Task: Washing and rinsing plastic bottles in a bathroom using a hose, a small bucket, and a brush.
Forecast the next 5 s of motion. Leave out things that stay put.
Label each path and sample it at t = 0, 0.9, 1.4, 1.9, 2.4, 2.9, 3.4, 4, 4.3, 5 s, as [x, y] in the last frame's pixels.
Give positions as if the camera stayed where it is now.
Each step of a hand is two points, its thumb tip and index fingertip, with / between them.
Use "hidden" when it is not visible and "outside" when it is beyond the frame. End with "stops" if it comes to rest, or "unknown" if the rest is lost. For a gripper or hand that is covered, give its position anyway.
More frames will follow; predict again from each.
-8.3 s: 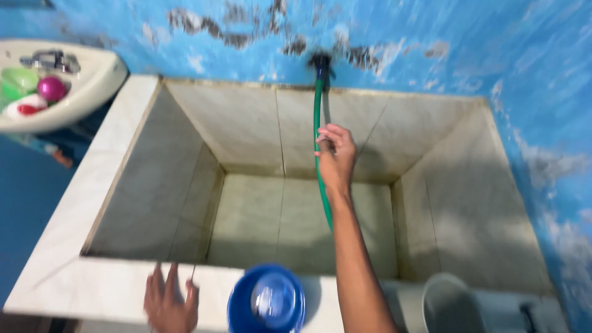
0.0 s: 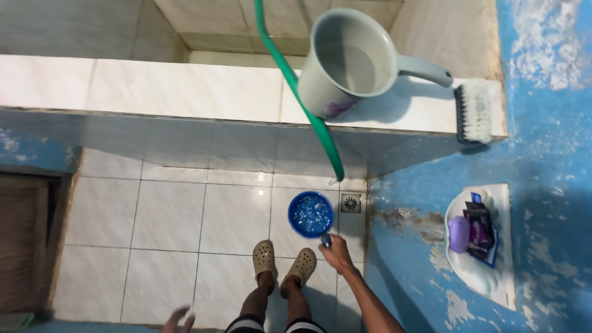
blue plastic water dipper: [311, 215] [214, 47] [128, 7] outside outside outside outside outside outside outside
left hand: [196, 306]/[189, 298] [236, 102]/[226, 74] [131, 76]/[112, 55] [102, 63]/[93, 50] outside outside outside outside outside outside
right hand: [320, 247]/[323, 248] [245, 100]/[261, 112] [164, 55]/[171, 69] [99, 35]/[115, 42] outside/[21, 24] outside outside outside outside outside

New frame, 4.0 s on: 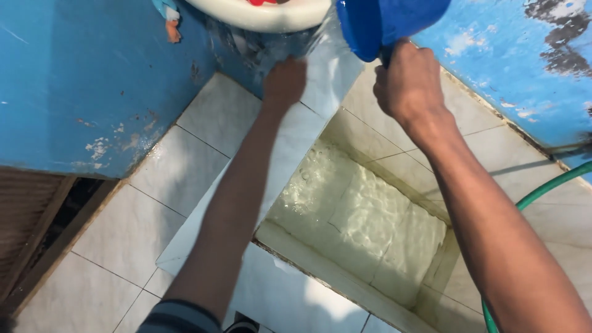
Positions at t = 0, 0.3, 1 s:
blue plastic water dipper: [388, 22] [313, 44] [300, 280]
left hand: [305, 65]/[301, 65] [278, 116]/[278, 94] [227, 263]/[216, 229]
right hand: [385, 70]/[391, 70] [324, 117]/[337, 108] outside

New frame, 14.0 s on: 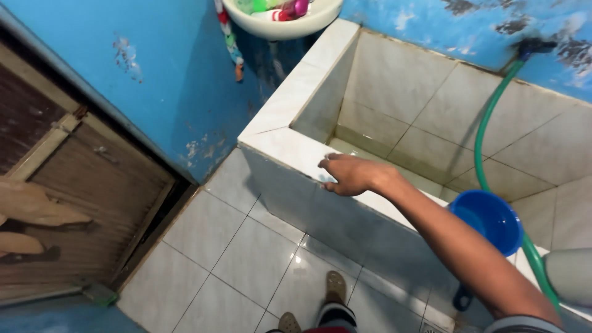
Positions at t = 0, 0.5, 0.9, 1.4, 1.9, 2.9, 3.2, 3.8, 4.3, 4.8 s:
white soap bottle with red pump: [269, 16] [269, 16] [269, 16] [269, 16] [267, 22] outside outside [219, 121] [204, 244] outside
right hand: [322, 185]/[323, 168] [287, 170]/[289, 158] [285, 128]/[291, 127] [273, 54]/[283, 52] [286, 32]/[295, 33] outside outside [221, 124]/[246, 125] [208, 260]/[184, 269] outside

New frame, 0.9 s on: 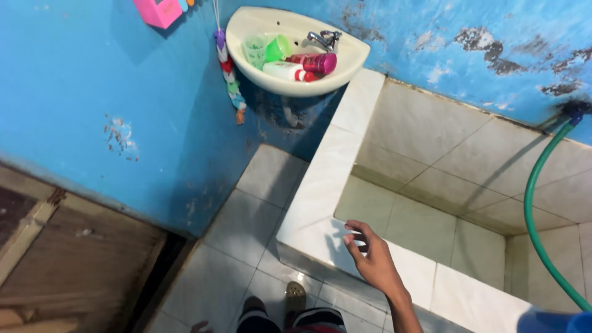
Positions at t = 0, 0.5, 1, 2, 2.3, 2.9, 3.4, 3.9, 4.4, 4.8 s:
white soap bottle with red pump: [286, 71] [286, 71] [283, 75] [268, 27] [264, 81] [293, 279] outside outside outside outside
right hand: [346, 236]/[346, 224] [306, 125]/[315, 119] [306, 86]/[315, 86] [284, 24]/[289, 19] [260, 47]/[270, 41] [323, 323]/[348, 305] outside outside outside outside

